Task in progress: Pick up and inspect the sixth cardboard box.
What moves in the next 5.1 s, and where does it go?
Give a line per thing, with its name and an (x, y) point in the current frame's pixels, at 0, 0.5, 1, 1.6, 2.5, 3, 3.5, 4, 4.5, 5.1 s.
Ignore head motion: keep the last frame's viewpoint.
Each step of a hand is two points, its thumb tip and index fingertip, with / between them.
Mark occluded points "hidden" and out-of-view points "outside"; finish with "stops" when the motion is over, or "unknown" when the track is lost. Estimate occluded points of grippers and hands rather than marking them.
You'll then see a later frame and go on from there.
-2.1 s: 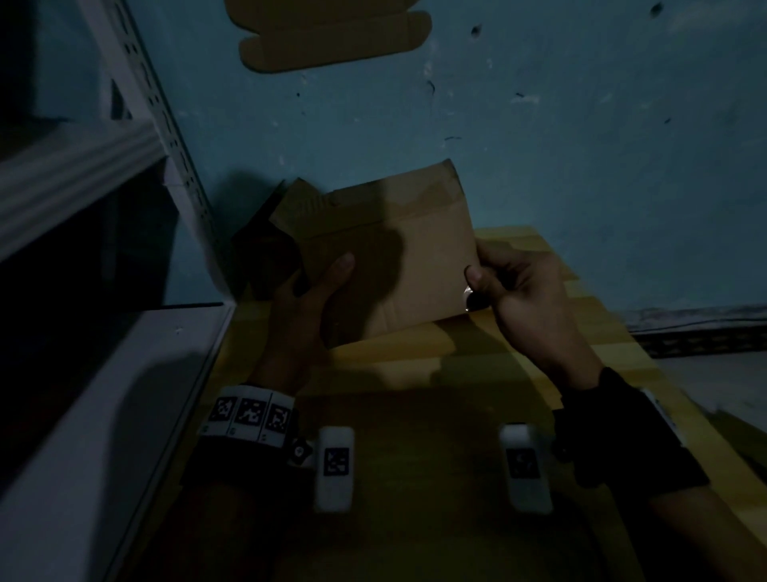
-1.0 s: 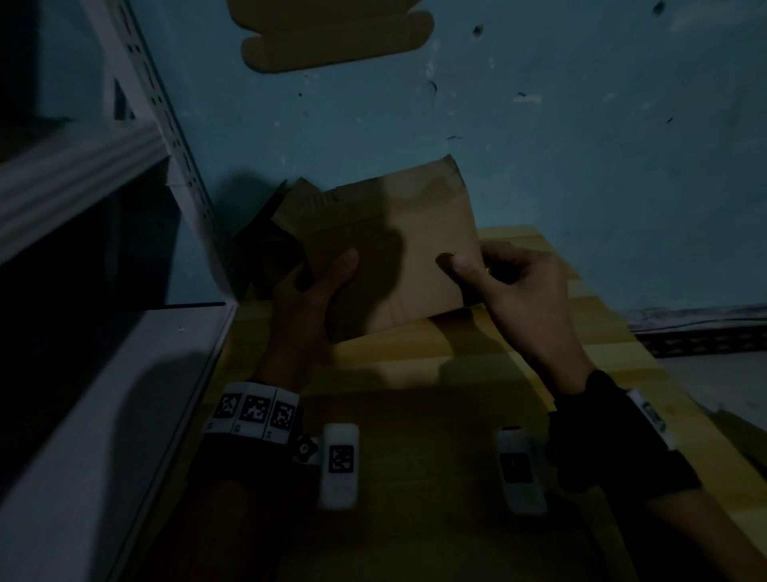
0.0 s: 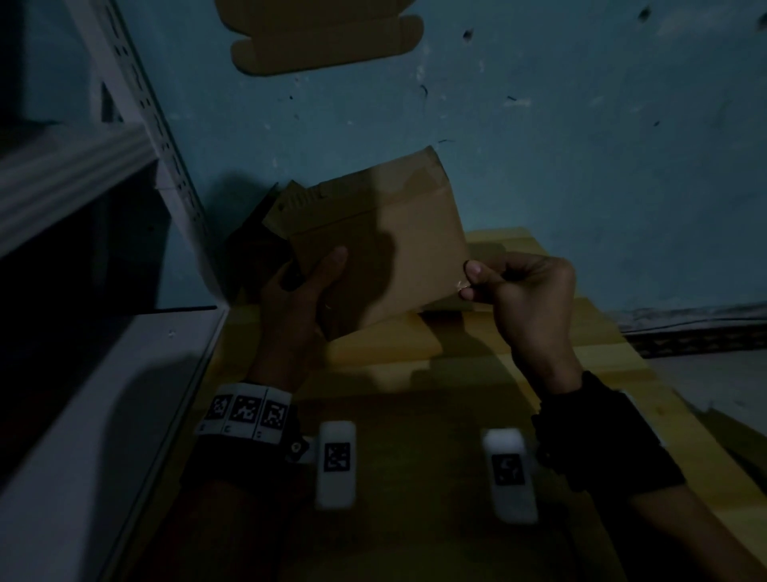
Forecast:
small brown cardboard box: (379, 245) (371, 240) (373, 248) (368, 239) (372, 246) (367, 243) (365, 248) (371, 238) (393, 257) (377, 266)
crumpled strip of clear tape: hidden hidden hidden hidden hidden (462, 266) (457, 265) (480, 261) (466, 264) (453, 290)
left hand: (341, 255)/(334, 242) (334, 252)/(325, 237) (340, 257)/(331, 244) (322, 247)/(326, 244) (324, 253)/(334, 252) (312, 246)/(328, 244) (314, 251)/(329, 251) (313, 248)/(347, 250) (340, 262)/(343, 274) (351, 246)/(384, 261)
right hand: (472, 264)/(470, 276) (473, 255)/(462, 269) (460, 260)/(461, 306) (474, 255)/(467, 285) (458, 276)/(469, 310) (475, 243)/(483, 285) (470, 253)/(467, 271) (499, 248)/(498, 258) (479, 230)/(475, 265) (414, 301)/(453, 304)

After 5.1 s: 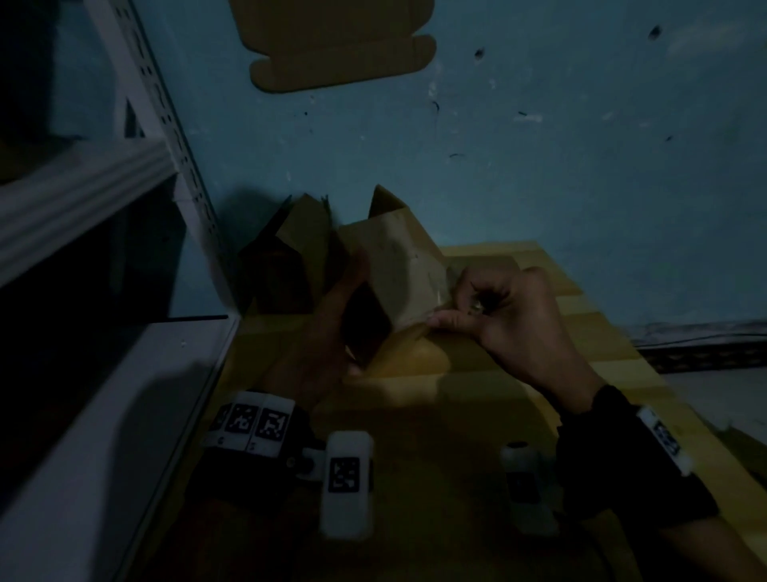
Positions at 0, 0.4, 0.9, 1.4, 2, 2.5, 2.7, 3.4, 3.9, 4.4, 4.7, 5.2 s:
crumpled strip of clear tape: (467, 305) (450, 314) (438, 323) (452, 320) (479, 322) (471, 290) (470, 296) (467, 311) (471, 306) (431, 322) (424, 314) (459, 293)
left hand: (366, 260)/(398, 275) (373, 279)/(385, 279) (373, 288)/(376, 286) (378, 274)/(382, 278) (381, 275)/(388, 273) (372, 279)/(390, 279) (381, 272)/(384, 270) (378, 279)/(378, 266) (372, 274)/(374, 263) (381, 263)/(393, 266) (398, 285)/(396, 293) (371, 279)/(385, 285)
right hand: (428, 315)/(467, 319) (436, 334)/(470, 334) (449, 329)/(463, 329) (422, 328)/(478, 349) (475, 295)/(464, 324) (480, 283)/(460, 293) (479, 289)/(467, 302) (471, 284)/(450, 308) (471, 278)/(434, 289) (425, 314)/(446, 337) (419, 322)/(431, 345) (454, 296)/(465, 275)

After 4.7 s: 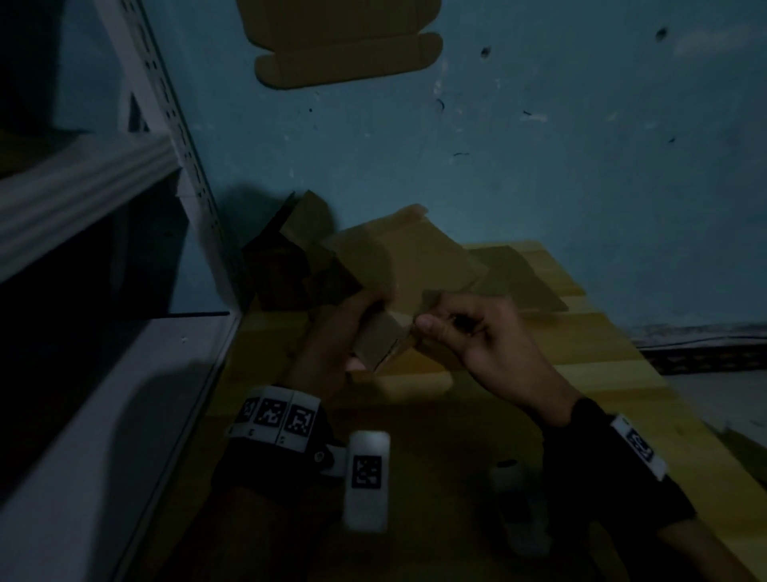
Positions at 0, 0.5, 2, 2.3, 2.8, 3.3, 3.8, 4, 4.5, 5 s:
small brown cardboard box: (399, 276) (402, 277) (407, 291) (409, 288) (412, 292) (403, 288) (408, 294) (401, 288) (406, 290) (413, 298)
crumpled strip of clear tape: (429, 312) (465, 291) (479, 288) (500, 285) (504, 272) (485, 274) (502, 273) (481, 271) (505, 277) (521, 285)
left hand: (403, 283)/(400, 291) (377, 276)/(389, 283) (372, 273)/(391, 281) (370, 273)/(397, 294) (354, 268)/(401, 319) (347, 263)/(394, 293) (349, 266)/(386, 293) (344, 262)/(382, 275) (350, 263)/(397, 298) (353, 265)/(390, 299)
right hand: (424, 320)/(435, 343) (459, 294)/(471, 273) (466, 292)/(467, 306) (486, 287)/(490, 296) (514, 274)/(496, 279) (492, 260)/(480, 294) (508, 285)/(501, 274) (512, 278)/(495, 288) (461, 281)/(492, 285) (473, 296)/(513, 303)

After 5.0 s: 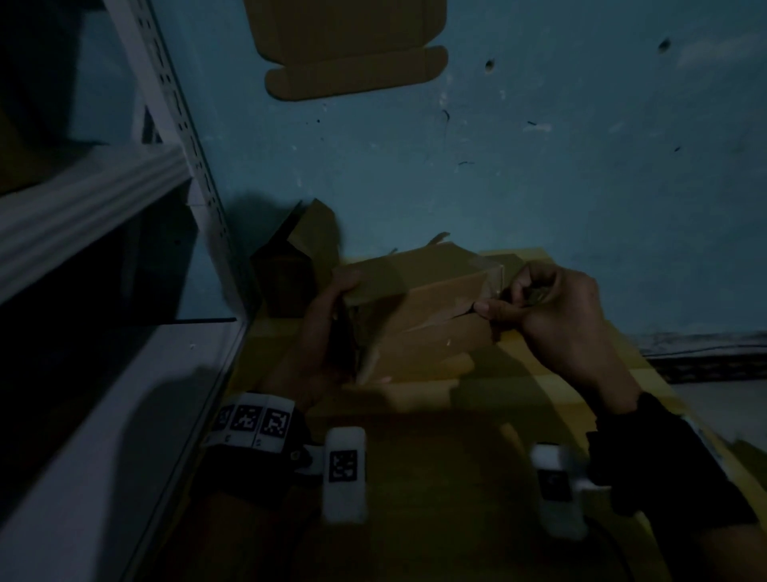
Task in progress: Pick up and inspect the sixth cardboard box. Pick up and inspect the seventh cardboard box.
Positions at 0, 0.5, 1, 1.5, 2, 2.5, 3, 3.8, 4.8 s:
small brown cardboard box: (419, 306) (414, 314) (403, 309) (395, 314) (403, 322) (398, 320) (402, 323) (417, 333) (417, 305)
crumpled strip of clear tape: (527, 294) (541, 301) (541, 292) (522, 312) hidden hidden hidden hidden (501, 299)
left hand: (361, 273)/(397, 307) (354, 277)/(382, 289) (341, 276)/(371, 293) (338, 282)/(362, 293) (369, 293)/(373, 299) (369, 290)/(374, 296) (375, 294)/(383, 303) (389, 302)/(386, 343) (383, 288)/(386, 295)
right hand: (479, 304)/(519, 311) (491, 315)/(531, 315) (497, 305)/(526, 281) (502, 302)/(491, 302) (459, 341)/(509, 341) (476, 309)/(500, 345) (474, 316)/(486, 332) (494, 316)/(492, 334) (501, 290)/(509, 326)

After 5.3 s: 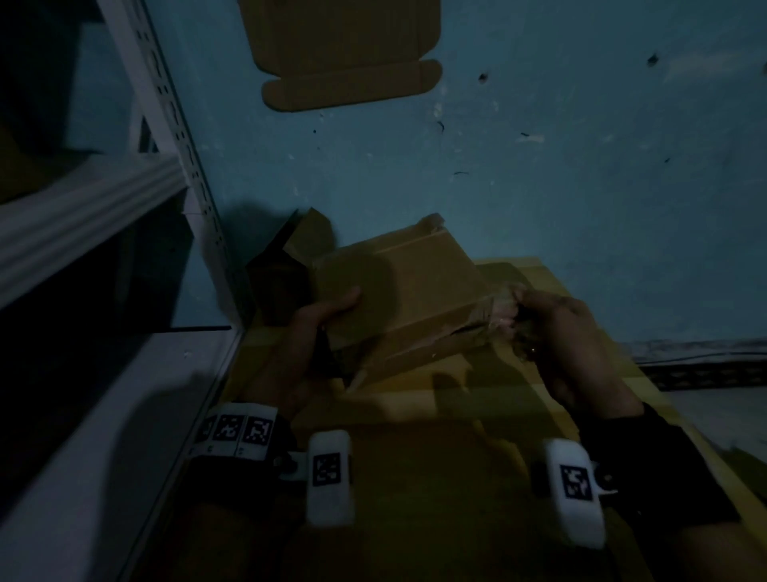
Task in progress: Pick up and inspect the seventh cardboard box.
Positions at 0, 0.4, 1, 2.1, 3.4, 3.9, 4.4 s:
small brown cardboard box: (401, 302) (404, 295) (394, 286) (396, 300) (401, 301) (406, 315) (408, 320)
crumpled strip of clear tape: (505, 318) (516, 314) (498, 340) (454, 358) (460, 350) (472, 362) (477, 364)
left hand: (359, 289)/(374, 294) (358, 286)/(373, 293) (348, 286)/(366, 290) (417, 310)/(332, 271) (408, 303)/(382, 278) (399, 319)/(379, 279) (397, 330)/(376, 282)
right hand: (518, 290)/(499, 314) (546, 259)/(498, 302) (489, 301)/(484, 310) (443, 334)/(463, 342) (424, 314)/(457, 323) (442, 365)/(473, 353) (482, 366)/(470, 359)

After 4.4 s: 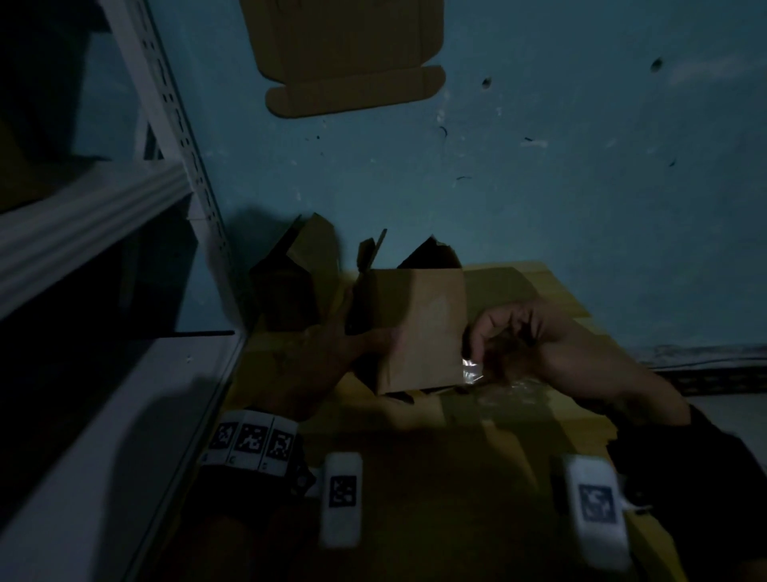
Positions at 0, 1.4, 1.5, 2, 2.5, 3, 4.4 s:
small brown cardboard box: (411, 326) (315, 270) (308, 265) (302, 266) (311, 260) (347, 269) (414, 295)
crumpled strip of clear tape: (482, 372) (425, 330) (405, 339) (375, 358) (355, 389) (394, 408) (394, 408)
left hand: (400, 337)/(380, 288) (276, 255)/(325, 251) (257, 252)/(315, 249) (236, 257)/(305, 252) (240, 263)/(320, 245) (271, 270)/(341, 271) (387, 327)/(366, 286)
right hand: (487, 373)/(474, 366) (461, 327)/(445, 335) (443, 343)/(431, 330) (388, 395)/(396, 356) (385, 387)/(364, 360) (395, 344)/(418, 283) (434, 325)/(489, 273)

